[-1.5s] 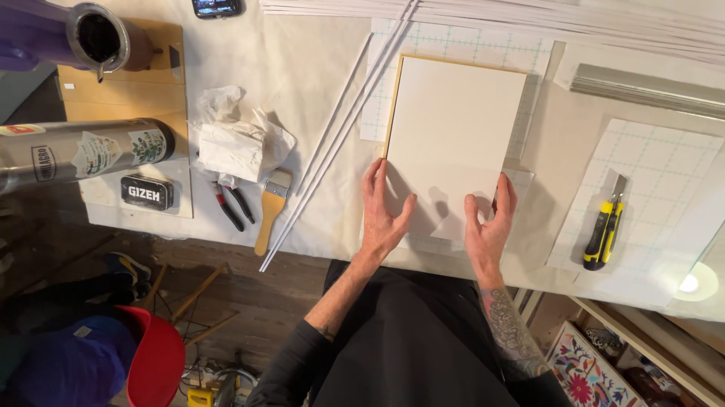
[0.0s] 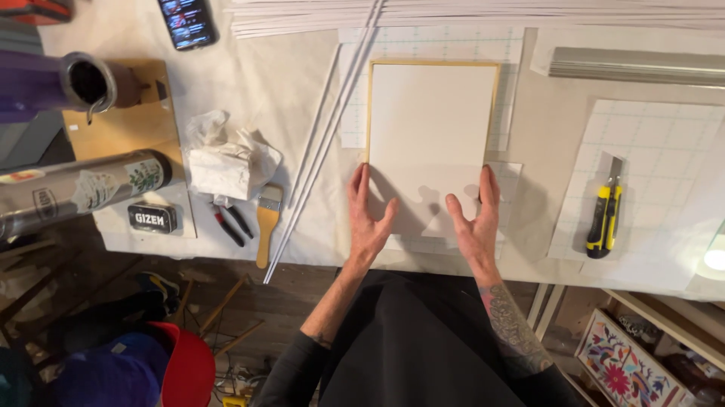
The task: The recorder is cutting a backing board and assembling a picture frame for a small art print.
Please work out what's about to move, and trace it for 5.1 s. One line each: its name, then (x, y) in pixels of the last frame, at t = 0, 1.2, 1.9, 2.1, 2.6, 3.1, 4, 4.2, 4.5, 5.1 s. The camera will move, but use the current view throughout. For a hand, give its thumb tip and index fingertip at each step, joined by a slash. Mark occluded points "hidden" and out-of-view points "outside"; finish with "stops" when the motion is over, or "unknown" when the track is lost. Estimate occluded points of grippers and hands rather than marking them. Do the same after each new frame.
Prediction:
white backing board: (428, 150) (419, 153) (424, 153) (421, 156) (414, 157) (417, 155) (421, 153) (420, 153) (417, 153) (419, 161)
left hand: (395, 201)/(365, 164) (370, 236)/(359, 203) (371, 231)/(362, 201) (368, 231)/(361, 202) (370, 230)/(351, 200) (375, 230)/(357, 198) (379, 231)/(358, 197) (378, 231)/(357, 197) (375, 225)/(355, 196) (367, 213)/(358, 192)
right hand: (448, 197)/(484, 165) (453, 238)/(471, 201) (452, 239)/(469, 210) (451, 239)/(469, 209) (447, 232)/(465, 204) (459, 232)/(473, 208) (457, 236)/(470, 207) (455, 234)/(470, 206) (455, 233)/(469, 206) (456, 224)/(473, 200)

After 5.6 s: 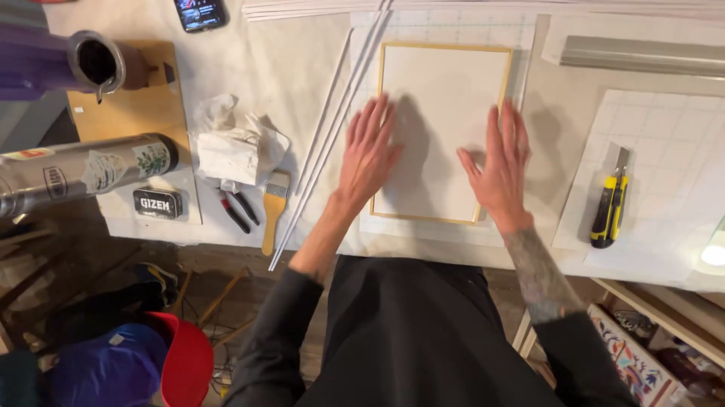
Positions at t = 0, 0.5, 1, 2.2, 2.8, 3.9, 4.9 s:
wooden picture frame with art print: (436, 133) (436, 133) (436, 133) (436, 133) (436, 133) (431, 137) (331, 143)
left hand: (396, 151)/(389, 111) (425, 128)/(395, 78) (390, 134)/(370, 104) (401, 163)/(384, 126) (389, 160)/(373, 134) (412, 163)/(369, 134) (308, 157)/(304, 152)
right hand: (459, 155)/(492, 114) (446, 129)/(481, 82) (521, 110)/(536, 107) (465, 97)/(490, 55) (566, 84)/(567, 88) (466, 173)/(486, 140) (403, 156)/(391, 153)

